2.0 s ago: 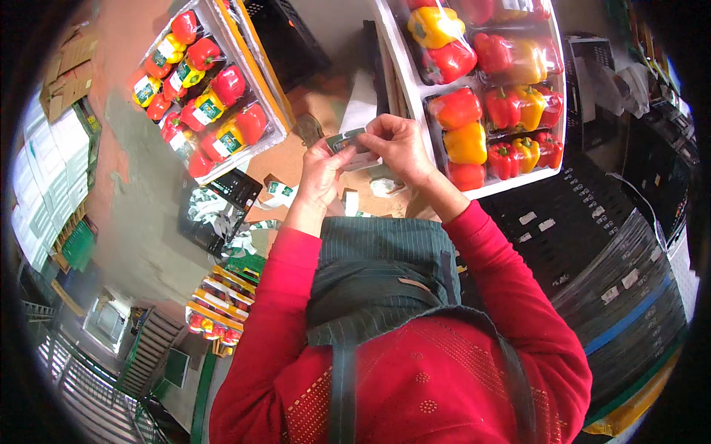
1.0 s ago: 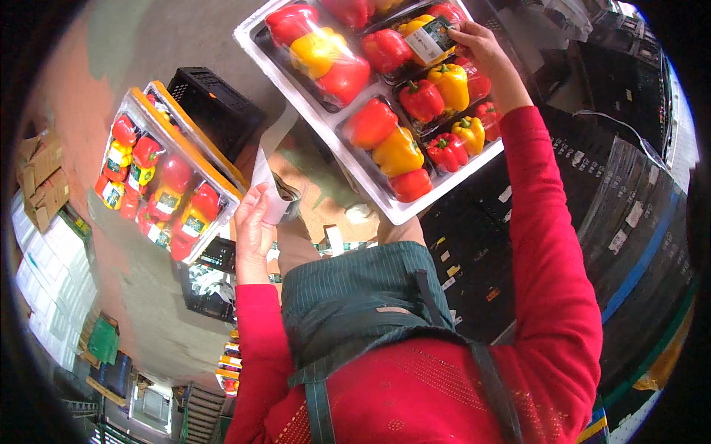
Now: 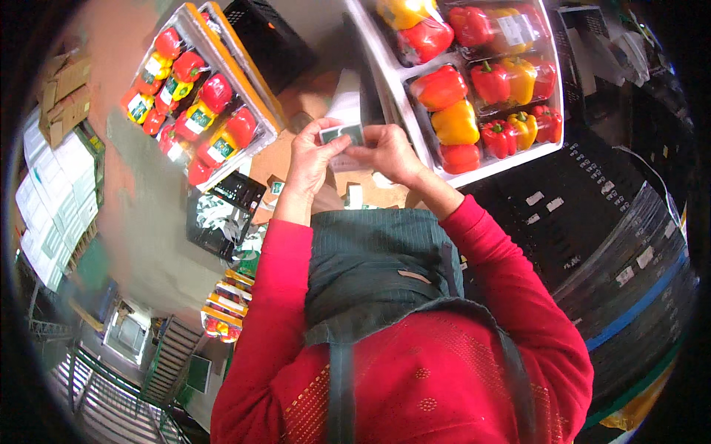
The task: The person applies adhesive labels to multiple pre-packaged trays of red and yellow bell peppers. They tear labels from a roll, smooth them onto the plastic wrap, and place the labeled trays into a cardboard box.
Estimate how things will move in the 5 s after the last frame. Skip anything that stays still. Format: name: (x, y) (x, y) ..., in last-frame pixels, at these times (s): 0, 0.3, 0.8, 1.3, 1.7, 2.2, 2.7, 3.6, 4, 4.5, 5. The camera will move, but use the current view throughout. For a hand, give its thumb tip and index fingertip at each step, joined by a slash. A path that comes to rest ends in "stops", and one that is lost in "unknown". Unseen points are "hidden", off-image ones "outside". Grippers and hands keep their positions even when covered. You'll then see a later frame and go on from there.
short strip of label backing paper: (345, 111) (332, 118) (345, 127) (328, 145) hidden hidden hidden hidden hidden hidden hidden
long strip of green and white labels: (274, 191) (274, 191) (274, 191) (274, 191) (274, 191) (274, 191) (274, 191) (274, 191) (288, 212) (304, 211) (270, 301)
green and white adhesive label: (342, 135) (331, 146) (354, 156) (516, 127) (532, 94) (527, 76) hidden hidden hidden hidden hidden
left hand: (345, 138)/(339, 121) (341, 147)/(344, 137) (348, 155)/(347, 152) (330, 165)/(331, 153) (365, 212)/(360, 189) (325, 206)/(318, 198) (341, 232)/(337, 230) (376, 221)/(370, 215) (368, 204)/(362, 202) (382, 239)/(372, 231) (303, 350)/(297, 345)
right hand: (348, 154)/(353, 147) (352, 149)/(361, 146) (362, 157)/(361, 145) (509, 128)/(514, 124) (534, 95)/(534, 94) (530, 87)/(547, 84) (440, 196)/(440, 180) (417, 213)/(411, 205) (415, 217)/(410, 209) (423, 223)/(418, 215) (396, 222)/(394, 216)

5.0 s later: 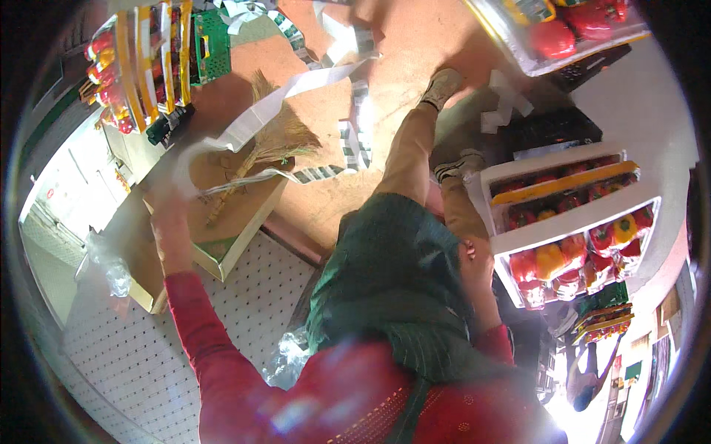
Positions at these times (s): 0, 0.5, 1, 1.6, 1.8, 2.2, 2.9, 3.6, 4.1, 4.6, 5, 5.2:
long strip of green and white labels: (250, 128) (102, 303) (471, 247) (483, 395) (606, 374) (602, 394) (594, 370) (593, 368) (583, 275) (588, 287) (586, 263) (587, 257)
green and white adhesive label: hidden hidden hidden hidden hidden hidden (585, 411) (596, 371) (534, 422) (522, 327) (526, 304) (529, 302)
right hand: (463, 245)/(466, 238) (542, 243)/(550, 223) (531, 394)/(576, 346) (509, 431)/(544, 403) (577, 394)/(585, 406) outside/(625, 390) (586, 341)/(582, 329) (588, 344)/(600, 349) (517, 385)/(516, 391) (519, 318)/(518, 316) (521, 295)/(522, 295) (523, 293)/(524, 292)

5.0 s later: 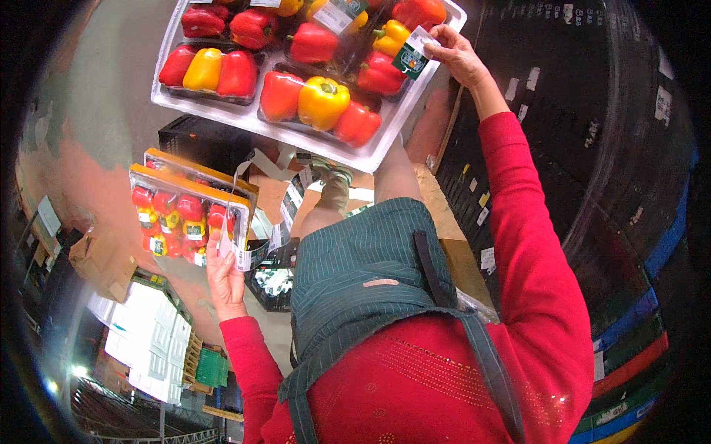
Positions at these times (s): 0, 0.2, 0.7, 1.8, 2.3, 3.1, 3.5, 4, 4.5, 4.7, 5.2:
long strip of green and white labels: (235, 239) (234, 236) (240, 232) (249, 244) (250, 235) (234, 241) (234, 241) (232, 238) (226, 243) (233, 245) (229, 256)
green and white adhesive label: hidden hidden hidden (237, 269) (252, 278) (216, 43) (240, 30) (232, 44) (217, 49) (215, 53) (207, 64)
left hand: (231, 256)/(217, 230) (231, 252)/(217, 228) (234, 250)/(224, 237) (263, 253)/(258, 243) (277, 255)/(273, 248) (230, 257)/(221, 249) (235, 257)/(226, 249) (234, 258)/(226, 249) (230, 248)/(221, 239) (242, 248)/(223, 238) (236, 263)/(223, 252)
right hand: (425, 47)/(429, 38) (422, 42)/(425, 34) (419, 36)/(443, 23) (261, 253)/(262, 244) (272, 269)/(264, 265) (250, 41)/(252, 39) (271, 43)/(273, 38) (261, 46)/(268, 41) (223, 55)/(242, 24) (215, 55)/(227, 24) (232, 214)/(226, 199)

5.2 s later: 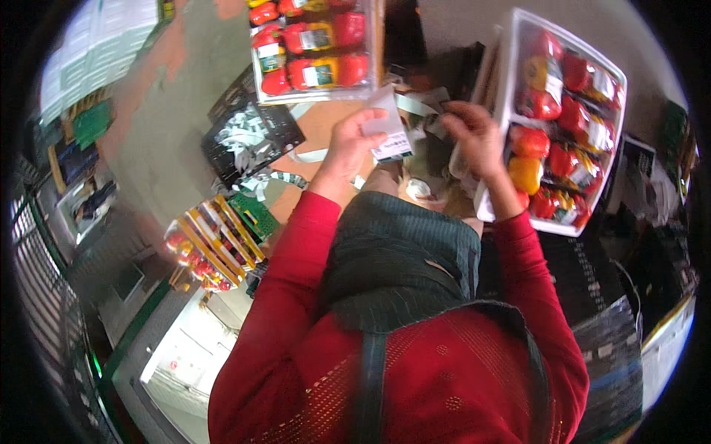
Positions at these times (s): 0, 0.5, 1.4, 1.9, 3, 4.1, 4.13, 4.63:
long strip of green and white labels: (386, 124) (403, 120) (383, 113) (384, 112) (387, 115) (433, 127) (426, 113) (426, 113)
green and white adhesive label: (391, 149) (406, 143) (505, 190) (523, 181) (525, 180) (525, 180) (525, 180) (518, 181)
left hand: (384, 137)/(385, 114) (402, 149)/(406, 138) (383, 124)/(381, 103) (401, 133)/(408, 114) (397, 132)/(405, 115) (456, 164)/(456, 158) (459, 158)/(457, 152) (490, 103)/(492, 118)
right hand: (446, 124)/(451, 111) (417, 153)/(420, 150) (503, 200)/(506, 202) (516, 190)/(518, 193) (513, 186)/(510, 190) (515, 209)/(508, 214) (525, 215)/(519, 218) (599, 172)/(593, 171)

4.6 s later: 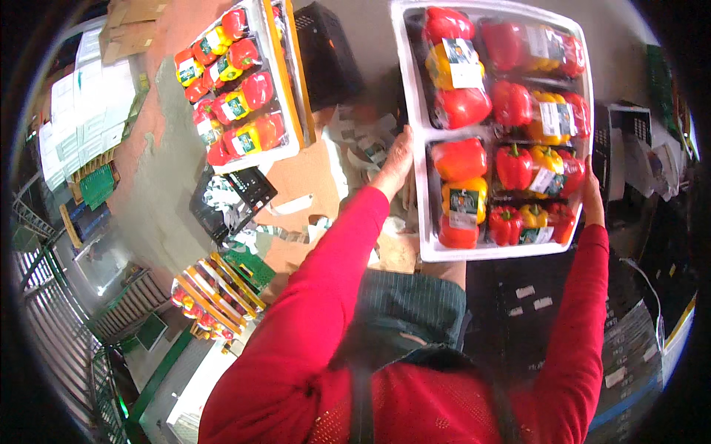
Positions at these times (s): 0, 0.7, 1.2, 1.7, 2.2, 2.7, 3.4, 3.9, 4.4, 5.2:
white foam box of packaged peppers: (497, 131) (359, 106) (212, 99) (229, 113) (221, 114) stops
long strip of green and white labels: (364, 147) (364, 147) (364, 147) (364, 147) (364, 147) (359, 150) (323, 197) (334, 236) (305, 253) (302, 233)
green and white adhesive label: (543, 43) (436, 8) hidden hidden hidden hidden hidden hidden hidden hidden
green and white adhesive label: (547, 181) (405, 188) (210, 104) (210, 99) hidden hidden hidden hidden hidden hidden
green and white adhesive label: (537, 235) (403, 256) (219, 155) (213, 143) hidden hidden hidden hidden hidden hidden
green and white adhesive label: (462, 63) (268, 63) hidden hidden hidden hidden hidden hidden hidden hidden
green and white adhesive label: (463, 208) (314, 214) (181, 157) (183, 149) hidden hidden hidden hidden hidden hidden
left hand: (404, 125)/(420, 140) (270, 121)/(300, 123) (150, 122)/(165, 119) (161, 128)/(173, 123) (323, 215)/(325, 210) (364, 194)/(363, 190) (317, 201)/(318, 195) (326, 247)/(331, 240) (273, 240)/(277, 237) (299, 257)/(311, 242)
right hand: (585, 161)/(580, 161) (525, 157)/(508, 166) (284, 43)/(305, 59) (258, 48)/(261, 60) (384, 143)/(388, 145) (366, 153)/(375, 143) (343, 221)/(344, 214) (365, 272)/(366, 269) (364, 272)/(363, 266) (298, 244)/(300, 251)

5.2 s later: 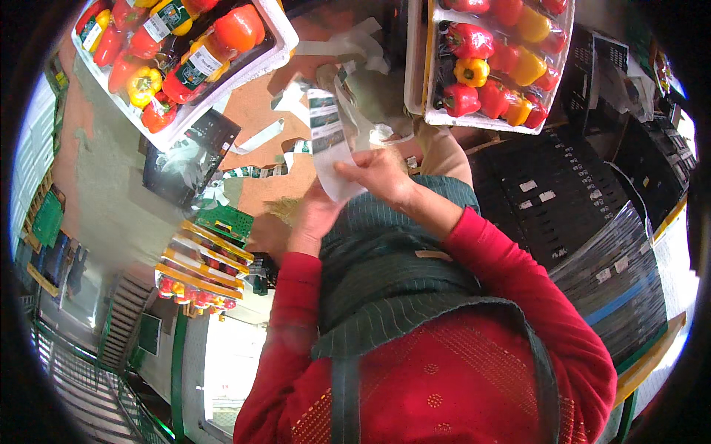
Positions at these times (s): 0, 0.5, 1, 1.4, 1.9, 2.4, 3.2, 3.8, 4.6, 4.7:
long strip of green and white labels: (333, 155) (332, 172) (353, 111) (371, 106) (374, 106) (359, 72) (368, 66) (373, 62) (367, 67) (367, 66)
green and white adhesive label: hidden hidden (366, 151) (369, 136) (377, 138) (522, 23) outside outside stops
left hand: (322, 186)/(328, 166) (303, 145)/(311, 138) (362, 147)/(361, 132) (367, 142)/(369, 132) (356, 126)/(364, 124) (336, 111)/(332, 89) (366, 117)/(360, 99) (373, 118)/(366, 98) (368, 104)/(365, 90) (365, 100)/(362, 87)
right hand: (337, 170)/(336, 178) (359, 198)/(352, 188) (372, 159)/(368, 156) (375, 145)/(375, 147) (400, 152)/(399, 147) (532, 37)/(531, 36) outside outside outside outside

